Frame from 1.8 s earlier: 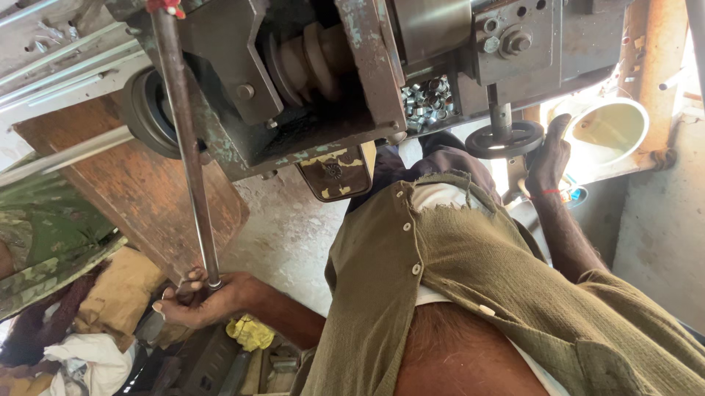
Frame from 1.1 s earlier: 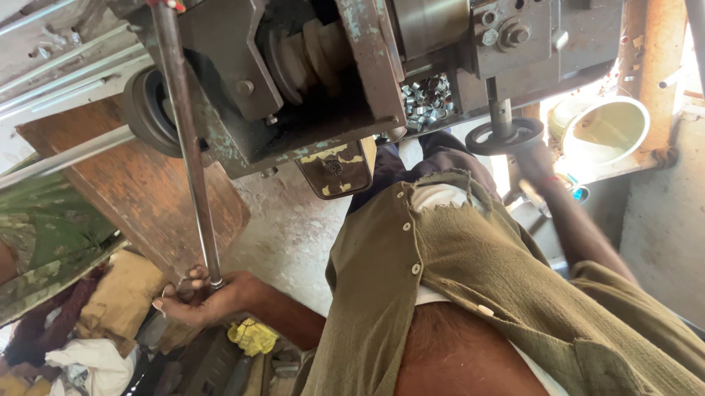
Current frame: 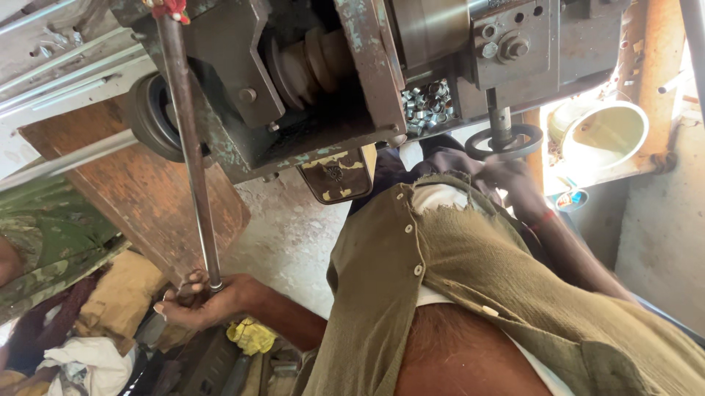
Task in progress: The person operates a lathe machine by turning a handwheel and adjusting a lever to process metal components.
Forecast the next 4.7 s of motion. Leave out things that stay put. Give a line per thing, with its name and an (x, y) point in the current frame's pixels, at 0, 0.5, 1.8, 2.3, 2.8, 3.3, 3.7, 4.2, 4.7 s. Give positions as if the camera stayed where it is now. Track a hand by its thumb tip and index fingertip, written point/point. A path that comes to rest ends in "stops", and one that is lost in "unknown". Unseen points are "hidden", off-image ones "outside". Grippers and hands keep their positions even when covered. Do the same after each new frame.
left hand: (185, 286)/(158, 301) (187, 281)/(165, 300) (189, 287)/(164, 297) (189, 275)/(164, 298) (167, 310)/(164, 290) (191, 290)/(164, 299) (188, 282)/(163, 302) (189, 287)/(162, 296) (160, 311)/(169, 294)
right hand: (491, 153)/(483, 160) (565, 124)/(519, 138) (488, 153)/(492, 147) (484, 167)/(480, 166) (566, 125)/(520, 138) (497, 150)/(490, 163) (506, 164)/(493, 167) (479, 156)/(483, 154) (484, 166)/(484, 163)

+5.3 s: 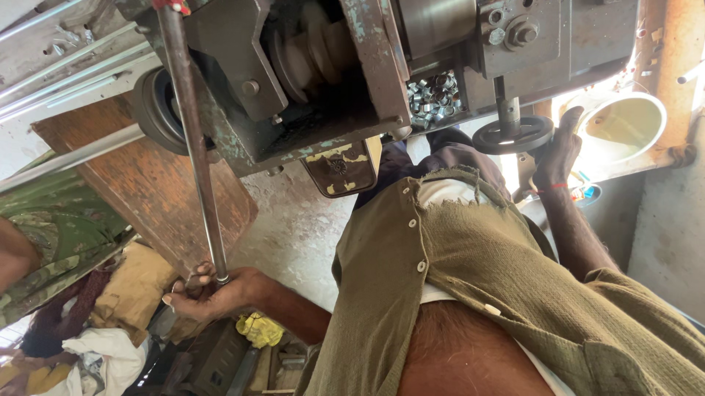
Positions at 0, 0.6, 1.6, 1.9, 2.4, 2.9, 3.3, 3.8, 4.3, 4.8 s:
black handwheel: (512, 135) (512, 133) (509, 135) (509, 133) (509, 133) (504, 128) (497, 125) (500, 127) (492, 127) (489, 129)
long steel lever: (195, 140) (194, 136) (191, 141) (190, 140) (190, 139) (169, 145) (153, 157) (151, 158) (138, 164) (141, 170)
left hand: (169, 303)/(180, 282) (176, 300)/(173, 285) (168, 300)/(174, 281) (172, 301)/(176, 281) (169, 298)/(175, 279) (164, 300)/(174, 284) (177, 291)/(186, 278) (174, 287)/(186, 275) (174, 286)/(188, 274) (174, 280)/(188, 270)
right hand: (583, 113)/(534, 131) (527, 133)/(520, 136) (494, 145)/(489, 138) (544, 129)/(536, 130) (575, 110)/(528, 130) (466, 142)/(467, 136) (475, 150)/(472, 149) (483, 156)/(478, 152) (528, 125)/(497, 147) (546, 110)/(512, 146)

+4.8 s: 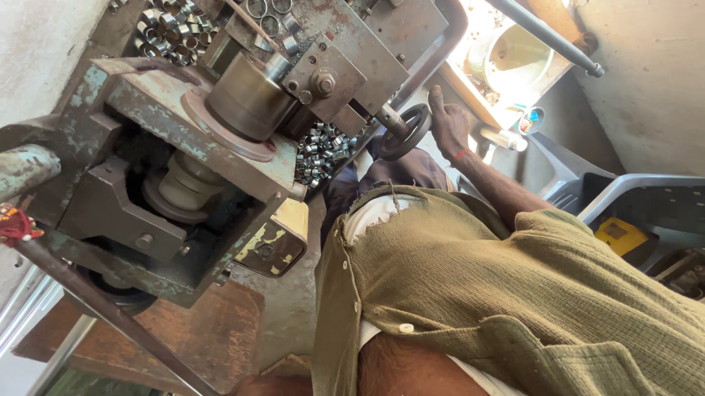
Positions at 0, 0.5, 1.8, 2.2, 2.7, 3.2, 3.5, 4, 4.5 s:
black handwheel: (404, 131) (433, 133) (416, 131) (420, 129) (422, 130) (418, 131) (423, 126) (420, 130) (419, 130)
long steel lever: (119, 320) (146, 276) (152, 277) (151, 273) (153, 277) (144, 281) (141, 282) (148, 280) (151, 276)
left hand: outside/(199, 387) outside/(194, 395) outside outside outside (195, 388)/outside (199, 395)/outside (200, 394)/outside outside
right hand: (437, 94)/(434, 133) (406, 165)/(408, 161) (413, 143)/(413, 152) (455, 89)/(436, 118) (407, 152)/(413, 153) (405, 158)/(415, 163) (409, 143)/(412, 142) (411, 155)/(411, 145) (453, 93)/(435, 122)

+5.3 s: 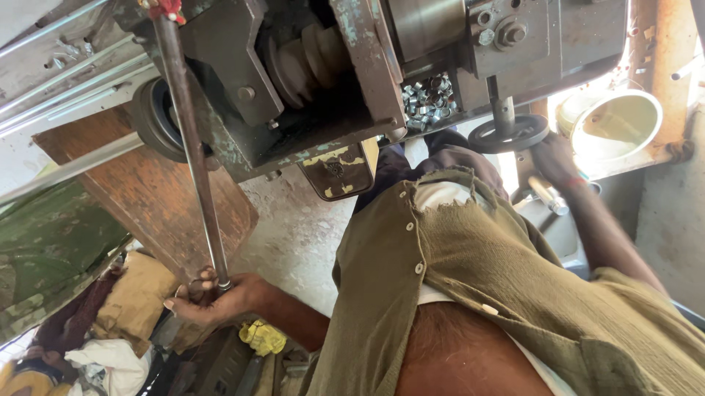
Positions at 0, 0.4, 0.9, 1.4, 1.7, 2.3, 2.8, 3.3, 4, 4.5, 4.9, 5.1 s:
left hand: (198, 275)/(177, 300) (210, 278)/(183, 306) (192, 285)/(166, 298) (193, 293)/(168, 300) (185, 307)/(176, 291) (199, 278)/(177, 301) (209, 278)/(185, 304) (196, 285)/(169, 304) (172, 307)/(188, 286) (203, 285)/(181, 295) (198, 289)/(186, 293) (185, 305)/(194, 285)
right hand: (522, 131)/(519, 136) (492, 137)/(494, 130) (507, 139)/(504, 133) (581, 110)/(532, 127) (578, 108)/(533, 132) (530, 140)/(519, 140) (493, 142)/(494, 135) (482, 150)/(482, 138) (574, 111)/(528, 131) (476, 150)/(474, 154) (494, 151)/(488, 151) (510, 138)/(510, 136)

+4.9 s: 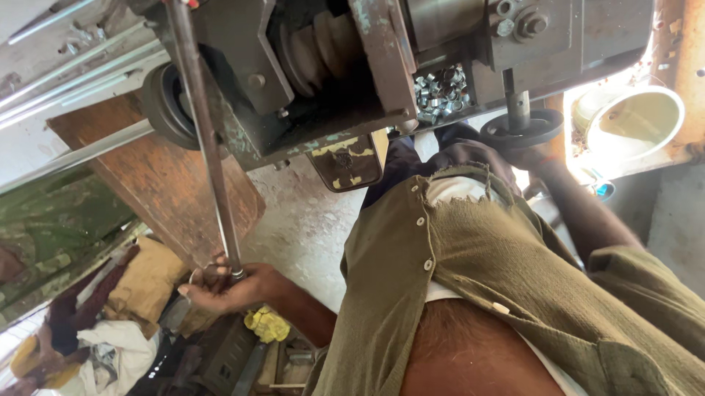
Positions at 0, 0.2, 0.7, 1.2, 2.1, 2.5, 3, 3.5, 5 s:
left hand: (206, 279)/(194, 283) (193, 295)/(202, 275) (195, 296)/(177, 285) (179, 298)/(193, 278) (210, 272)/(187, 286) (195, 296)/(210, 282) (207, 276)/(185, 289) (187, 303)/(189, 283) (209, 275)/(185, 288)
right hand: (506, 147)/(500, 147) (524, 134)/(523, 132) (517, 134)/(515, 129) (592, 104)/(544, 125) (534, 126)/(531, 114) (513, 134)/(509, 129) (531, 130)/(525, 126) (596, 109)/(547, 128) (499, 148)/(491, 143)

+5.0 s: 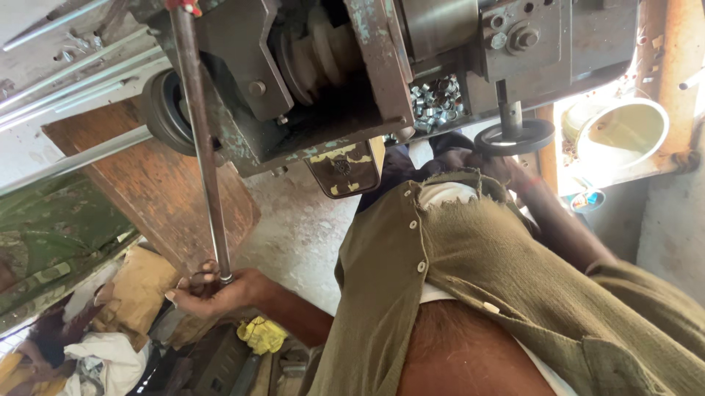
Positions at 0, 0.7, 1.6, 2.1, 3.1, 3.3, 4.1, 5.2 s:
left hand: (201, 278)/(176, 291) (197, 279)/(172, 296) (191, 294)/(171, 291) (186, 304)/(200, 285) (171, 302)/(186, 281) (170, 301)/(184, 282) (192, 287)/(169, 287) (170, 301)/(184, 284)
right hand: (489, 154)/(481, 149) (578, 123)/(531, 132) (506, 138)/(504, 131) (496, 141)/(502, 134) (585, 115)/(539, 132) (578, 112)/(536, 138) (526, 154)/(514, 162) (510, 157)/(508, 153)

